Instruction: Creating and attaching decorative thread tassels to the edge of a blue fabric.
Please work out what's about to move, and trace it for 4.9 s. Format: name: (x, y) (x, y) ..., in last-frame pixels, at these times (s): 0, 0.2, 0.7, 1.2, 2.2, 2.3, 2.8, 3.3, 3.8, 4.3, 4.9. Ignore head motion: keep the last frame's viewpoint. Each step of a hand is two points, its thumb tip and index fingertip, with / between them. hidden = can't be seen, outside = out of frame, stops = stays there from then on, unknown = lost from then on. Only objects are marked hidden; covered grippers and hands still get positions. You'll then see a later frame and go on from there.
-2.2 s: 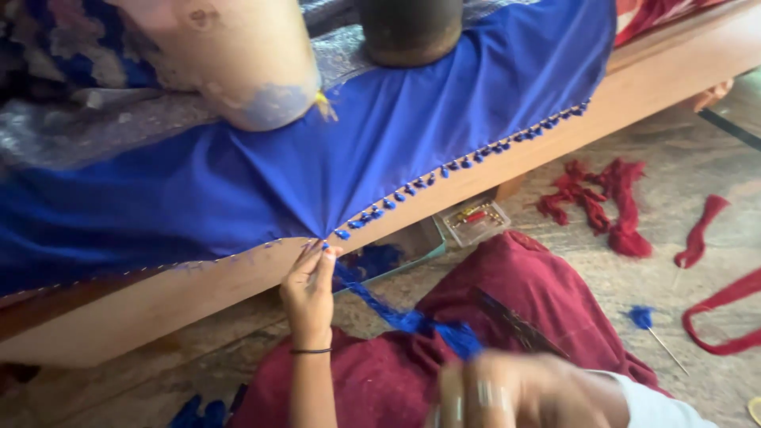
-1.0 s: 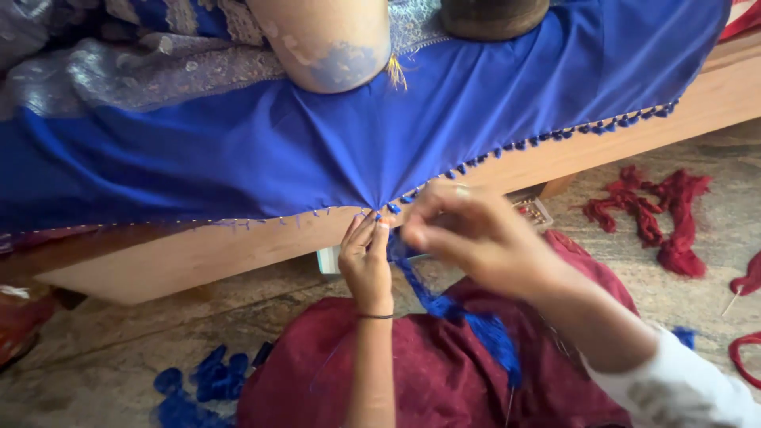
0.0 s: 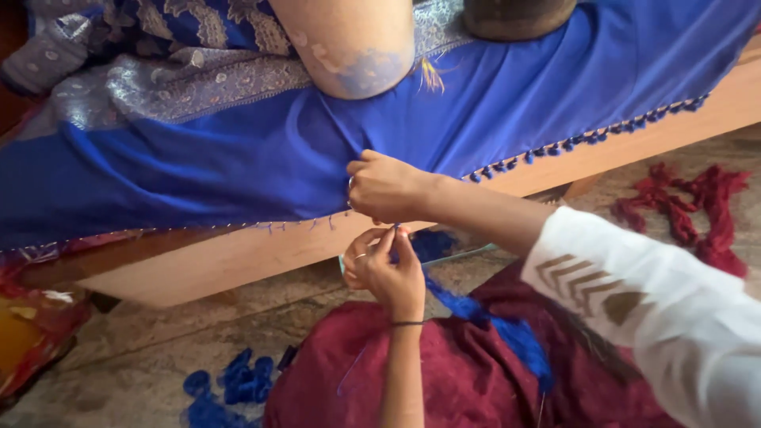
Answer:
blue silk thread bundle with needle: (470, 310) (470, 306) (474, 307) (474, 306) (462, 302) (463, 303) (463, 300) (459, 301) (458, 290) (462, 292) (465, 293)
left hand: (405, 230)/(401, 225) (399, 231)/(394, 228) (409, 228)/(418, 227) (407, 228)/(405, 226) (396, 226)/(395, 223) (395, 226)/(399, 225) (394, 223)/(395, 219) (401, 225)/(401, 224) (396, 209)/(400, 207) (397, 209)/(395, 202) (404, 210)/(406, 188)
right hand: (382, 221)/(378, 204) (376, 222)/(365, 209) (416, 227)/(408, 220) (413, 226)/(396, 223) (417, 226)/(388, 212) (383, 224)/(376, 214) (407, 216)/(396, 210) (426, 229)/(416, 220) (409, 221)/(399, 204) (413, 201)/(406, 202) (409, 197)/(406, 195)

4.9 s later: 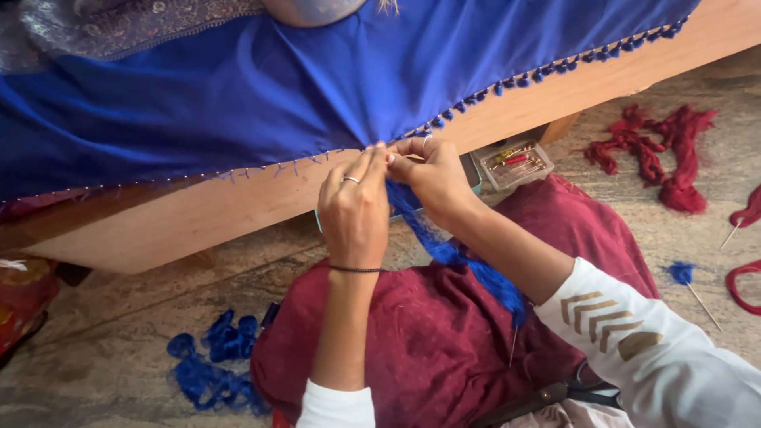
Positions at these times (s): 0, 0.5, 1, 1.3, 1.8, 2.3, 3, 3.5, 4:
blue silk thread bundle with needle: (448, 253) (441, 254) (444, 255) (441, 255) (437, 257) (438, 264) stops
left hand: (382, 167)/(383, 143) (369, 156)/(371, 159) (376, 163)/(371, 161) (368, 163)/(372, 169) (360, 167)/(358, 168) (372, 169)/(368, 164) (359, 174)/(356, 172) (364, 176)/(363, 168) (356, 172)/(355, 173)
right hand: (387, 156)/(384, 154) (385, 167)/(386, 164) (387, 166)/(381, 158) (382, 174)/(380, 159) (390, 173)/(393, 172) (391, 169)/(378, 150) (375, 174)/(367, 160) (380, 171)/(380, 166) (390, 165)/(393, 162)

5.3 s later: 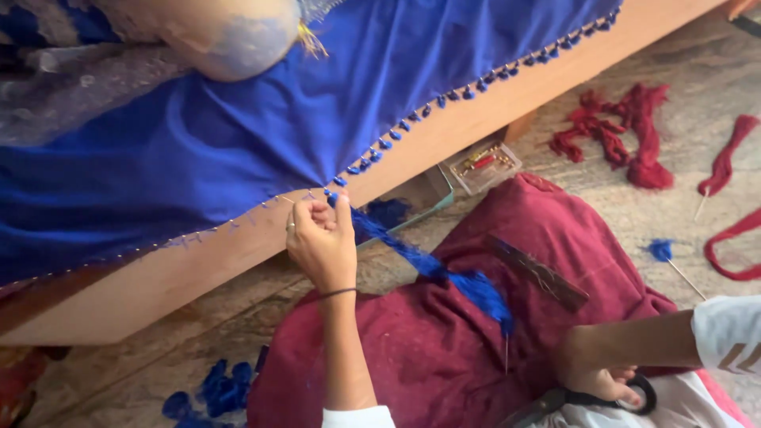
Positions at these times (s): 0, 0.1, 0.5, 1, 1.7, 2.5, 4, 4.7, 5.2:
blue silk thread bundle with needle: (433, 267) (436, 267) (432, 262) (432, 263) (422, 270) (418, 271) (421, 273) stops
black-handled scissors: (564, 398) (556, 398) (555, 389) (578, 372) (438, 245) (436, 240) (418, 186) stops
left hand: (345, 198)/(326, 210) (333, 192)/(327, 205) (323, 199)/(329, 204) (311, 205)/(317, 199) (309, 217)/(317, 215) (318, 211)/(321, 210) (338, 206)/(352, 200) (341, 201)/(351, 203) (338, 196)/(350, 200)
right hand: (645, 409)/(642, 376) (658, 427)/(646, 398) (619, 394)/(618, 388) (645, 376)/(607, 360) (486, 268)/(502, 280) (469, 268)/(496, 274) (453, 227)/(449, 180) (448, 230)/(472, 194) (453, 224)/(474, 192)

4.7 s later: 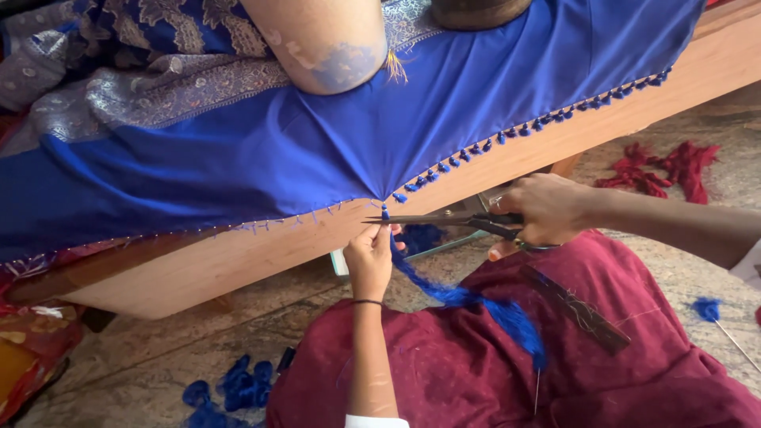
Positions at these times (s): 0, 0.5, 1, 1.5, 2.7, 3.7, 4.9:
blue silk thread bundle with needle: (459, 297) (462, 295) (453, 292) (448, 296) (416, 365) (398, 374) (507, 224)
black-handled scissors: (466, 220) (468, 218) (545, 317) (584, 396) stops
dark brown comb: (577, 309) (577, 309) (577, 309) (577, 309) (577, 309) (577, 309) (565, 264)
left hand: (389, 222)/(396, 225) (386, 217)/(395, 223) (350, 251)/(361, 255) (349, 251)/(363, 249) (342, 249)/(340, 253) (356, 217)/(357, 217) (527, 90)/(539, 87)
right hand: (491, 260)/(514, 230) (495, 255)/(515, 229) (550, 354)/(563, 325) (522, 381)/(517, 377) (430, 427)/(424, 414) (414, 367)/(408, 357) (555, 290)/(562, 274)

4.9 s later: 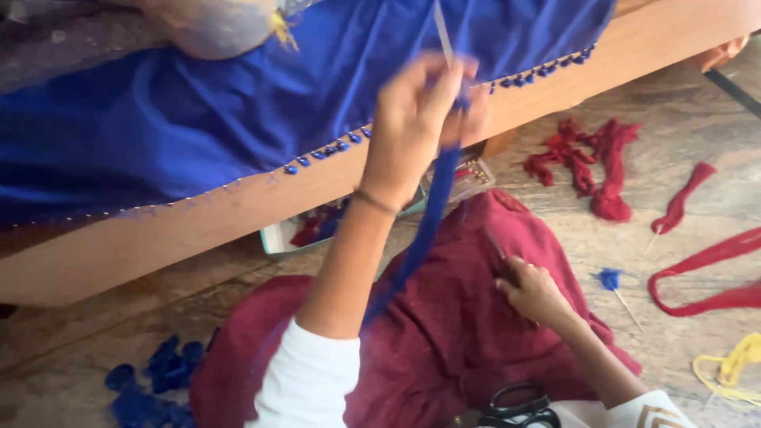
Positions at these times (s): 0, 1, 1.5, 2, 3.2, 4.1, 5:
blue silk thread bundle with needle: (428, 226) (458, 297) (439, 294) (428, 303) (433, 302) (381, 318) (428, 276)
dark brown comb: (505, 262) (526, 220) (529, 231) (548, 227) hidden hidden hidden
left hand: (454, 71)/(471, 68) (353, 350)/(352, 346) (316, 362)/(311, 350) (287, 377)/(285, 371) (319, 318)/(325, 311) (263, 202)/(268, 199) (268, 221)/(269, 218)
right hand: (501, 284)/(509, 268) (541, 248)/(545, 241) (551, 256)/(544, 246) (565, 254)/(558, 239) (511, 345)/(515, 343) (302, 231)/(300, 226) (288, 212)/(282, 210)

